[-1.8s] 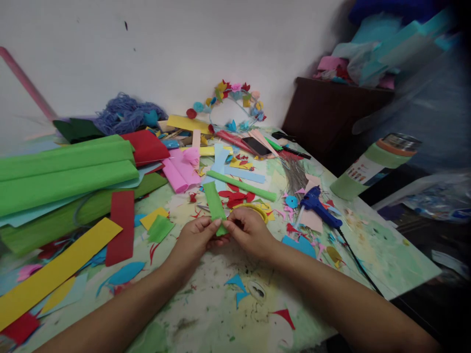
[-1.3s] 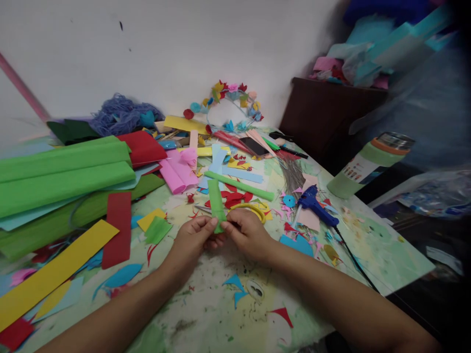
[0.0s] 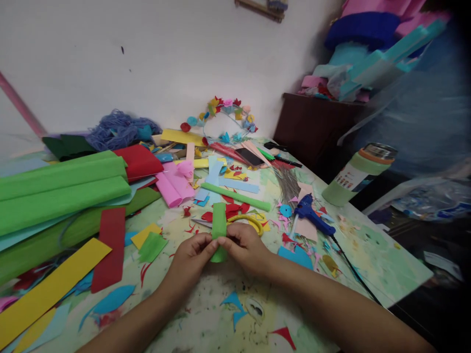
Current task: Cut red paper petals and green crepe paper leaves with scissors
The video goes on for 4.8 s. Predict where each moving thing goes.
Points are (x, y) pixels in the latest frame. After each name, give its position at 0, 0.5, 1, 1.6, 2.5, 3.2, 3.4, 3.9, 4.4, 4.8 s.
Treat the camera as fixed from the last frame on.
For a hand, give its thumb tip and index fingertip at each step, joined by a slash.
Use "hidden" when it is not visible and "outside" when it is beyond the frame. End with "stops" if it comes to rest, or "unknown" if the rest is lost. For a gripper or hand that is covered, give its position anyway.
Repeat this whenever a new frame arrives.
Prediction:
short green crepe paper strip: (219, 229) (217, 229) (220, 229) (214, 226) (174, 218) (175, 221) (177, 223) (177, 223) (189, 225) (189, 224)
scissors with red and yellow handles: (230, 227) (230, 227) (230, 227) (230, 227) (226, 229) (221, 240) (221, 241) (219, 244) (218, 248) (218, 249)
left hand: (222, 241)/(218, 251) (227, 248)/(223, 248) (226, 247)/(222, 249) (225, 244)/(221, 240) (179, 237)/(170, 234) (179, 234)/(176, 234) (180, 236)/(181, 233) (178, 237)/(179, 236) (186, 242)/(188, 239) (184, 242)/(187, 241)
right hand: (217, 240)/(233, 249) (218, 237)/(233, 249) (226, 234)/(236, 244) (221, 235)/(225, 241) (234, 238)/(233, 223) (222, 255)/(215, 225) (221, 258)/(214, 226) (218, 264)/(213, 229) (212, 275)/(210, 234) (216, 272)/(209, 236)

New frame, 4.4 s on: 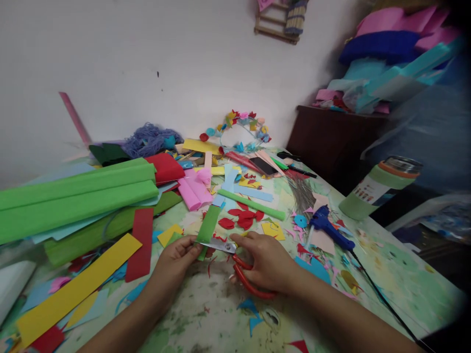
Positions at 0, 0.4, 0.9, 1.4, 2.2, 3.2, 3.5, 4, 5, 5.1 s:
short green crepe paper strip: (208, 227) (208, 227) (206, 225) (212, 228) (212, 228) (208, 230) (203, 252) (211, 257) stops
small green crepe paper piece: hidden hidden hidden (198, 251) (169, 234) (188, 238) stops
scissors with red and yellow handles: (237, 251) (237, 252) (237, 251) (237, 250) (250, 236) (255, 244) stops
left hand: (208, 243)/(209, 241) (206, 243)/(208, 242) (204, 240)/(206, 245) (205, 240)/(206, 243) (175, 219)/(177, 218) (187, 228)/(191, 230) (208, 246)/(208, 252) (216, 257)/(217, 264) stops
right hand: (231, 277)/(228, 237) (234, 274)/(227, 240) (238, 268)/(228, 245) (241, 262)/(231, 246) (255, 244)/(251, 232) (212, 240)/(213, 241) (210, 266)/(207, 272) (209, 260)/(216, 262) stops

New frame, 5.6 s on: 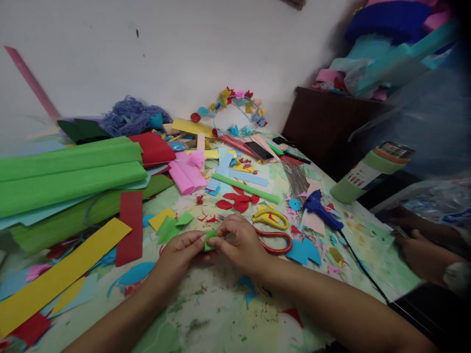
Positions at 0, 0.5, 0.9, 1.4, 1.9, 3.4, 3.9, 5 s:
short green crepe paper strip: (210, 240) (211, 237) (211, 239) (209, 232) (210, 229) (216, 230) (192, 223) (186, 218)
scissors with red and yellow handles: (252, 227) (252, 227) (252, 227) (252, 227) (252, 227) (252, 227) (249, 223) (246, 209)
left hand: (214, 238)/(214, 245) (220, 244)/(220, 245) (221, 245)/(221, 243) (213, 234)/(204, 238) (214, 236)/(206, 240) (210, 241)/(209, 219) (196, 222)/(190, 217) (185, 219)/(185, 209)
right hand: (210, 239)/(220, 242) (213, 238)/(218, 232) (214, 233)/(216, 238) (221, 222)/(221, 228) (213, 236)/(221, 247) (214, 232)/(222, 245) (242, 220)/(249, 222) (254, 220)/(252, 196)

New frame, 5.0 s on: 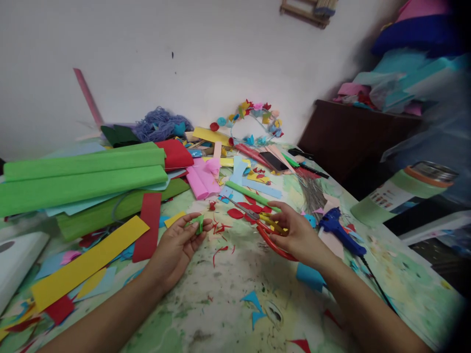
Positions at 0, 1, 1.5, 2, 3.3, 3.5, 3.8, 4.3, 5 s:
short green crepe paper strip: (199, 224) (199, 226) (204, 230) (209, 242) (180, 233) hidden hidden hidden hidden
scissors with red and yellow handles: (258, 221) (242, 258) (243, 257) (247, 260) (247, 243) (250, 246) stops
long green crepe paper strip: (254, 196) (254, 196) (254, 196) (254, 196) (254, 196) (254, 196) (256, 196) (210, 201) (192, 233)
left hand: (198, 224)/(198, 215) (199, 224)/(199, 215) (205, 225)/(204, 217) (217, 242)/(219, 222) (190, 216)/(188, 202) (187, 216)/(188, 204) (196, 229)/(199, 218) (213, 232)/(213, 220) (217, 238)/(209, 247)
right hand: (266, 234)/(265, 208) (256, 251)/(234, 269) (255, 248)/(232, 268) (264, 256)/(232, 275) (250, 257)/(248, 244) (258, 237)/(261, 234) (275, 208)/(278, 205) (235, 218)/(232, 235) (222, 256)/(227, 260)

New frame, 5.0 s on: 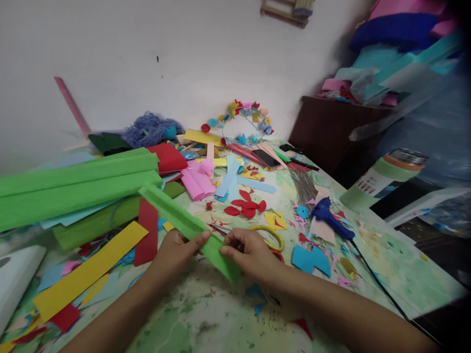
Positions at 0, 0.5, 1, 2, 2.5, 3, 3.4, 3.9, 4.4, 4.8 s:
long green crepe paper strip: (191, 231) (203, 243) (210, 228) (203, 214) (206, 209) (210, 206) (215, 215) (222, 208) (225, 202) (225, 203)
left hand: (215, 234)/(209, 243) (218, 242)/(214, 253) (219, 239)/(218, 237) (221, 240)/(220, 240) (228, 252)/(224, 229) (224, 248)/(220, 230) (220, 246)/(215, 222) (225, 247)/(223, 233) (222, 245)/(217, 234) (220, 245)/(216, 235)
right hand: (221, 251)/(226, 254) (220, 262)/(219, 240) (230, 255)/(214, 257) (219, 254)/(230, 261) (223, 246)/(236, 252) (224, 245)/(233, 247) (222, 247)/(224, 233) (224, 244)/(230, 249) stops

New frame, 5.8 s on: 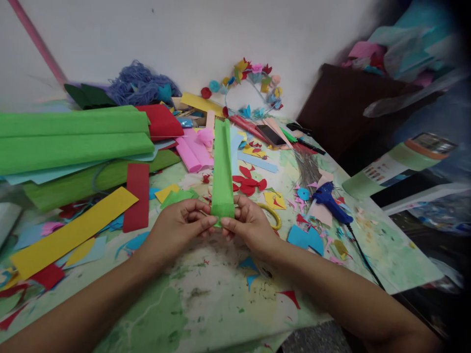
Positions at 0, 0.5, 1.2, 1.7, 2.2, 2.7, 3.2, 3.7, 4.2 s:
scissors with red and yellow handles: (245, 215) (245, 215) (241, 213) (237, 185) (234, 215) (229, 232) (233, 221) stops
long green crepe paper strip: (223, 172) (224, 186) (115, 238) (168, 259) (164, 254) (171, 257) (175, 257) (178, 258) (174, 257)
left hand: (219, 217)/(211, 213) (214, 229)/(224, 215) (102, 147)/(97, 143) (185, 191)/(186, 185) (184, 186)/(182, 183) (176, 184)/(179, 183) (182, 186)/(180, 182) (184, 187)/(180, 182) (179, 186)/(177, 180)
right hand: (218, 221)/(221, 205) (228, 217)/(220, 206) (250, 228)/(247, 219) (244, 204)/(246, 174) (244, 210)/(221, 226) (233, 228)/(218, 247) (236, 215)/(221, 233) (236, 214)/(223, 231) (235, 219)/(223, 236)

